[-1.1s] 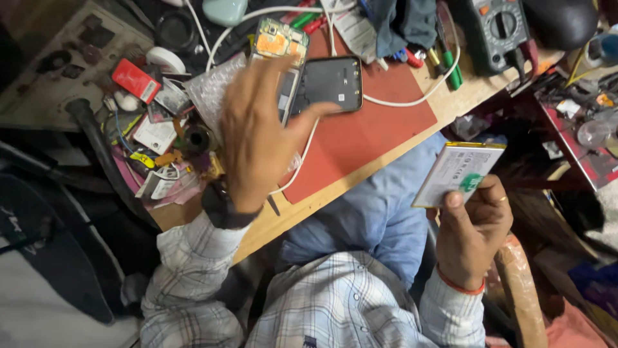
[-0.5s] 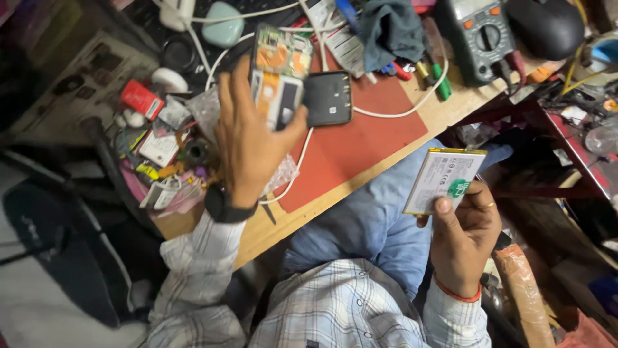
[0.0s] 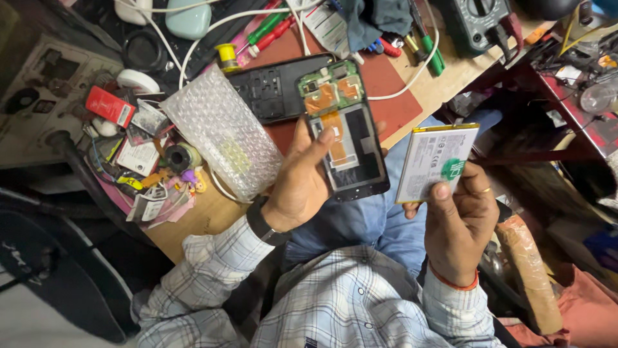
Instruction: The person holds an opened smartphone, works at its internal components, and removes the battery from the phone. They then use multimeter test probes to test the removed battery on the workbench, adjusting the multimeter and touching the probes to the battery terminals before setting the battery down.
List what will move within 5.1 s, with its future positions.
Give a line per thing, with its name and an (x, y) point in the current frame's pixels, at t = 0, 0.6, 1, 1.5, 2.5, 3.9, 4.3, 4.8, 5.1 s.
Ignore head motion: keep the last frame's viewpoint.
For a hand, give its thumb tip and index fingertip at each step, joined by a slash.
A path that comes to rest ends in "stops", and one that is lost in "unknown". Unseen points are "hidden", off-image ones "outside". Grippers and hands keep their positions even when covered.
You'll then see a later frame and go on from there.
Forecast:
opened smartphone with exposed circuit board: (343, 130) (340, 138) (322, 134) (282, 135) (372, 213) (247, 160) (248, 153) (246, 153) (231, 164)
silver phone battery with green sticker: (436, 163) (404, 163) (443, 105) (307, 30) (287, 17) (293, 15) stops
left hand: (336, 139)/(344, 98) (341, 186)/(341, 97) (318, 187)/(316, 91) (280, 186)/(284, 96) (348, 233)/(348, 227) (215, 111)/(264, 122) (213, 109)/(265, 111) (213, 111)/(263, 111) (249, 155)/(269, 122)
right hand: (442, 186)/(442, 165) (412, 189)/(425, 157) (446, 130)/(465, 97) (323, 39)/(330, 12) (299, 52)/(296, 48) (305, 185)/(324, 164) (303, 170)/(319, 157) (301, 170)/(318, 155) (321, 198)/(336, 181)

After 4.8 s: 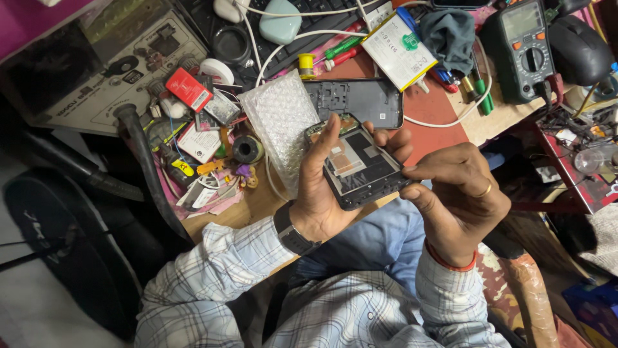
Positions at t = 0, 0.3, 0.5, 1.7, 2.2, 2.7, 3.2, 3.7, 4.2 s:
opened smartphone with exposed circuit board: (355, 161) (357, 169) (376, 195) (395, 267) (397, 263) (400, 261) stops
left hand: (325, 119)/(365, 127) (366, 163)/(381, 137) (407, 227)/(412, 175) (369, 312)/(379, 301) (365, 307)/(387, 292) (368, 301)/(397, 288) (372, 295)/(392, 287) (373, 296)/(386, 289) (374, 300)/(394, 287)
right hand: (401, 184)/(416, 174) (414, 213)/(428, 199) (466, 204)/(473, 194) unknown

